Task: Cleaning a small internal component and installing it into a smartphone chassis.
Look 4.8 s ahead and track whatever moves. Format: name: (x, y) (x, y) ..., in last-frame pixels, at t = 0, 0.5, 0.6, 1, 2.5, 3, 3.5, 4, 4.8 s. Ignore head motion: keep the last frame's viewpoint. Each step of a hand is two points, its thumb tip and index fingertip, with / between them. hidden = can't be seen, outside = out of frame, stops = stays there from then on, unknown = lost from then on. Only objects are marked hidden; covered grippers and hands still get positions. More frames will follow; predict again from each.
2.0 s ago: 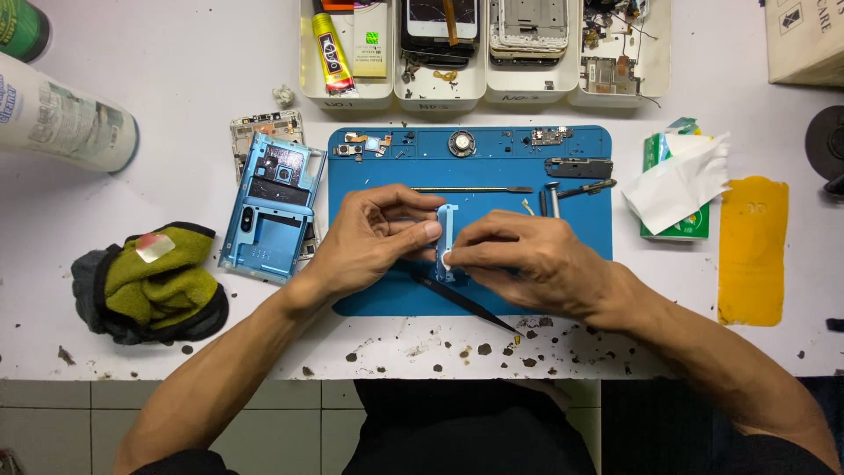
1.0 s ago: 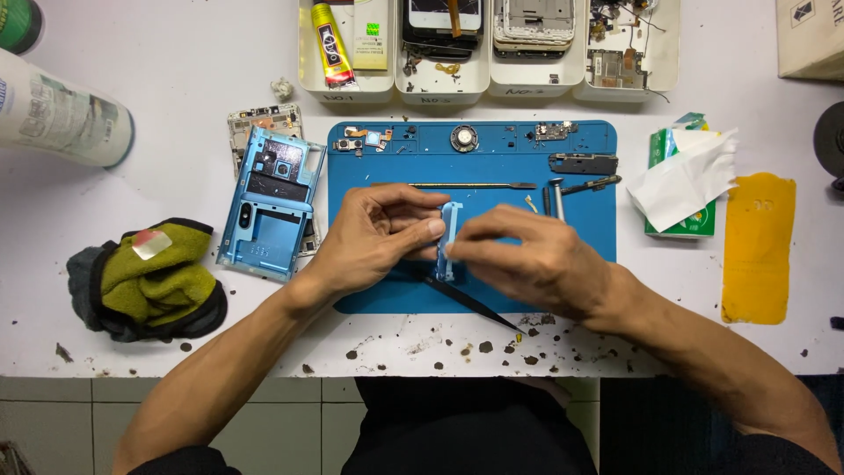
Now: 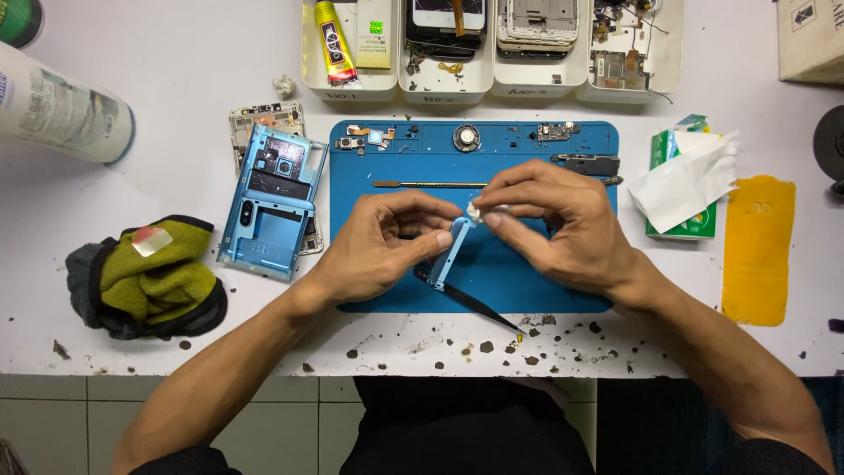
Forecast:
narrow light blue plastic strip: (450, 253) (449, 252) (451, 250) (449, 243) (431, 227) (446, 227) (472, 251) (507, 208) (507, 219)
small white tissue wad: (473, 211) (473, 230) (480, 216) (446, 270) (688, 169) (707, 175) stops
light blue frame piece with camera lens: (260, 211) (260, 211) (260, 211) (260, 211) (260, 211) (260, 211) (260, 211) (264, 208) (379, 224)
left hand: (450, 236)/(461, 211) (445, 235)/(456, 211) (446, 236)/(457, 210) (446, 227)/(452, 204) (433, 213)/(431, 207) (445, 240)/(457, 214) (443, 257)/(455, 239) (266, 219)/(273, 182) (372, 227)/(375, 225)
right hand: (486, 216)/(475, 204) (485, 232)/(475, 236) (489, 220)/(481, 222) (463, 273)/(447, 277) (680, 171)/(692, 155) (679, 204)/(711, 158) (497, 249)/(485, 234) (528, 216)/(518, 194) (521, 227)/(514, 201)

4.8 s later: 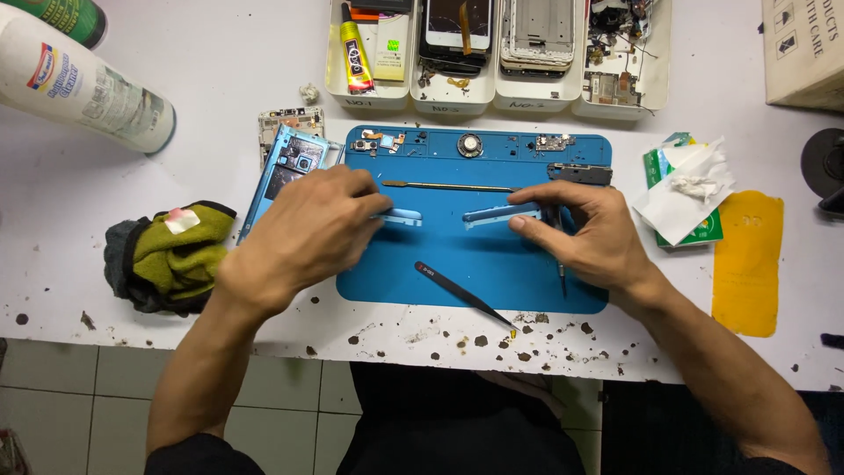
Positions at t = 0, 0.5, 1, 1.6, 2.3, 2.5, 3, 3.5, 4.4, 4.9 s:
narrow light blue plastic strip: (502, 215) (491, 214) (484, 224) (396, 236) hidden hidden hidden hidden (398, 235) (398, 235)
light blue frame piece with camera lens: (385, 216) (391, 210) (383, 211) (369, 211) stops
blue phone back cover: (290, 182) (290, 182) (290, 182) (289, 193) (443, 195) (491, 204) (493, 204) (492, 202) (513, 209) (518, 211)
green and grey microfiber cloth: (169, 259) (169, 259) (169, 259) (169, 259) (169, 259) (169, 259) (169, 259) (169, 259) (189, 265) (143, 310)
left hand: (379, 219)/(381, 217) (382, 209)/(382, 211) (371, 213)/(379, 199) (324, 226)/(267, 136) (441, 214)/(438, 133) (472, 212)/(481, 183) (453, 215)/(462, 207) (454, 212)/(462, 207) (187, 249)/(175, 234) (3, 271)/(36, 324)
right hand: (515, 223)/(509, 199) (504, 219)/(499, 200) (494, 229)/(489, 215) (407, 249)/(400, 231) (462, 217)/(450, 192) (509, 208)/(495, 190) (511, 218)/(506, 214) (523, 217)/(517, 210) (528, 212)/(539, 226) (533, 213)/(518, 208)

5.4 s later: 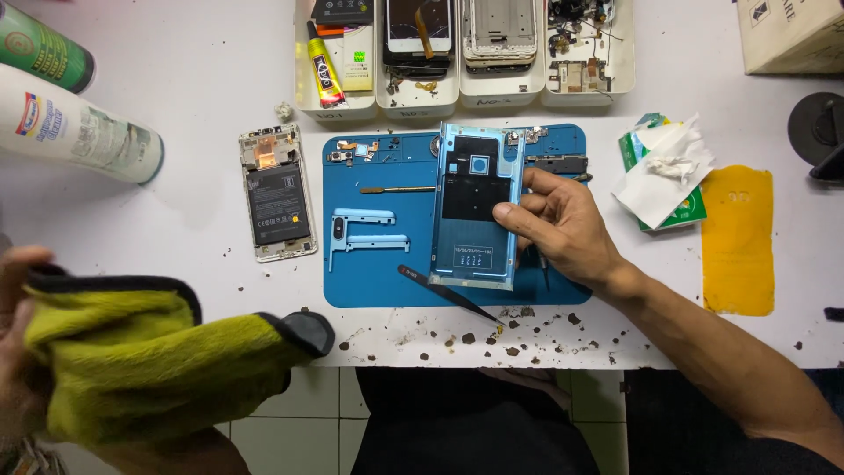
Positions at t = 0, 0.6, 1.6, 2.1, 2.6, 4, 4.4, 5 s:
blue phone back cover: (477, 206) (479, 210) (472, 225) (476, 228) (473, 229) (473, 224) (477, 210) (484, 206)
green and grey microfiber cloth: (165, 356) (321, 328) (322, 314) (318, 322) (314, 327) (336, 335) (337, 327) (349, 302)
left hand: (23, 306)/(43, 262) (306, 311)/(296, 300) (299, 252)/(304, 249) (326, 290)/(360, 273) (326, 312)/(371, 309) (355, 311)/(388, 324) (320, 309)/(341, 311) (359, 273)/(336, 256)
right hand: (499, 210)/(491, 192) (500, 219)/(492, 196) (496, 230)/(486, 208) (497, 230)/(487, 208) (495, 232)/(485, 210) (491, 229)/(480, 201) (496, 217)/(487, 175) (499, 219)/(497, 165)

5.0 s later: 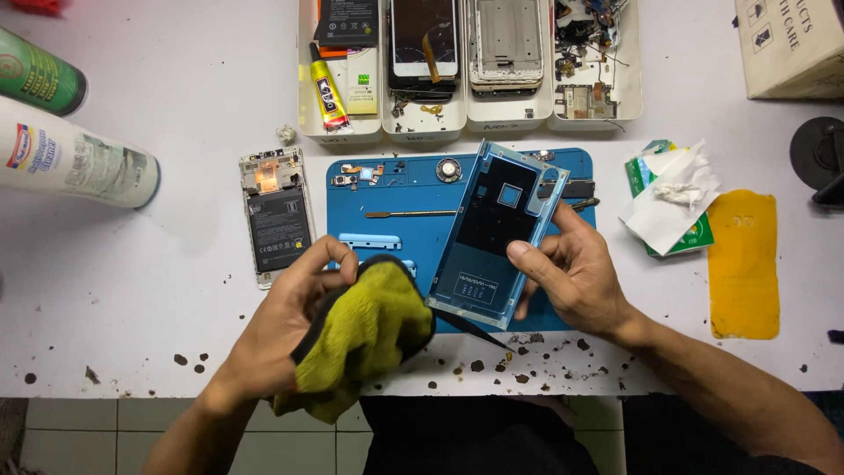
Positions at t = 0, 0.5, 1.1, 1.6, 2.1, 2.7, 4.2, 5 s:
blue phone back cover: (497, 235) (480, 250) (476, 253) (471, 260) (466, 270) (465, 268) (424, 266) (386, 298)
green and grey microfiber cloth: (361, 338) (415, 338) (404, 331) (398, 335) (400, 334) (399, 334) (407, 414) hidden
left hand: (374, 312)/(349, 292) (440, 291)/(441, 255) (425, 281)/(454, 250) (435, 283)/(453, 260) (425, 291)/(445, 266) (405, 294)/(435, 274) (421, 312)/(423, 325) (393, 356)/(407, 338)
right hand: (514, 251)/(510, 193) (492, 269)/(495, 223) (488, 270)/(489, 232) (483, 276)/(484, 242) (479, 283)/(481, 250) (481, 282)/(481, 250) (423, 392)/(434, 313) unknown

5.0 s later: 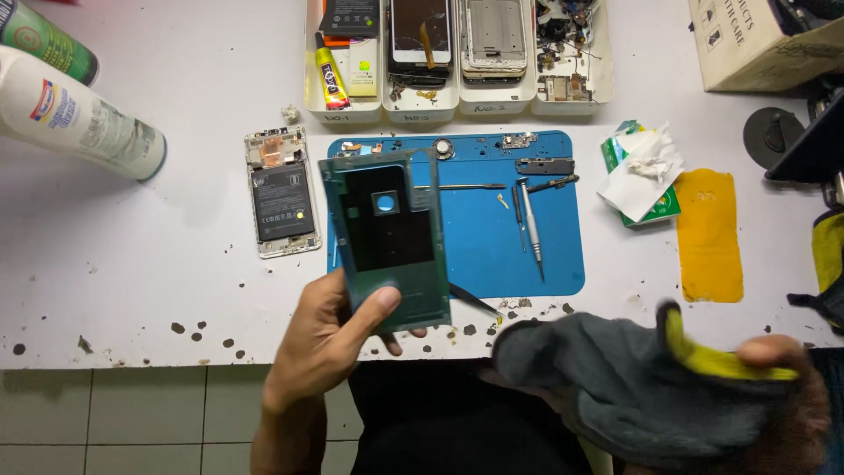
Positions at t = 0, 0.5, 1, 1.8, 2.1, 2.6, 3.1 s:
blue phone back cover: (388, 241) (433, 220) (423, 201) (324, 132) (333, 119) (327, 129) (349, 147)
green and grey microfiber cloth: hidden hidden (690, 291) (602, 269) stops
black tweezers: (468, 297) (468, 297) (468, 297) (437, 278) (443, 284) (412, 236) (408, 226)
left hand: (395, 291)/(406, 282) (425, 269)/(435, 273) (424, 246)/(429, 220) (348, 189)/(348, 160) (345, 167)/(347, 146) (337, 174)/(341, 155) (359, 188)/(358, 142)

